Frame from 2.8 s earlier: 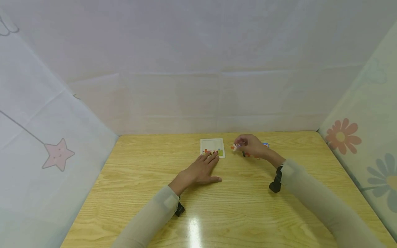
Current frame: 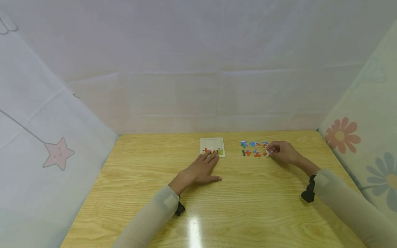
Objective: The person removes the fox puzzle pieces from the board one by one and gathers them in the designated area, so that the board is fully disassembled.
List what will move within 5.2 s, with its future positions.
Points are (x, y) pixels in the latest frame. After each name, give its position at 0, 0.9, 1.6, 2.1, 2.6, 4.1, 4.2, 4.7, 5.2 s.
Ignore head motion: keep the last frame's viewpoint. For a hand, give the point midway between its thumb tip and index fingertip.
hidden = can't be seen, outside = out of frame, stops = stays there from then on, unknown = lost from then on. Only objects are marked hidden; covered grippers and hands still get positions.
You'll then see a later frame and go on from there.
right hand: (263, 153) (263, 154) (257, 149) (238, 145) (223, 143) (205, 145) (204, 146) stops

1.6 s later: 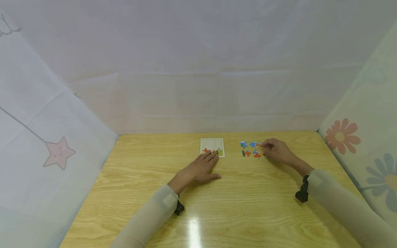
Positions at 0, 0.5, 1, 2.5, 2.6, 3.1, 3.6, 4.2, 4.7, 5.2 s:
right hand: (257, 149) (238, 146) (223, 144) (205, 145) (204, 146) stops

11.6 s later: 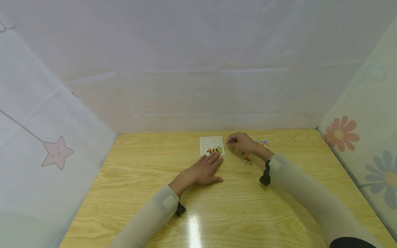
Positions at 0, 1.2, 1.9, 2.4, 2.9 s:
right hand: (222, 145) (210, 142) (206, 145) stops

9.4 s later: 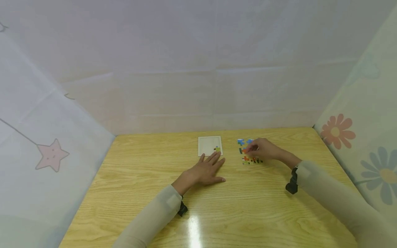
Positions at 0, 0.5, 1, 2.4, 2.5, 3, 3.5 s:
right hand: (242, 155) (227, 149) (218, 146) (212, 147) stops

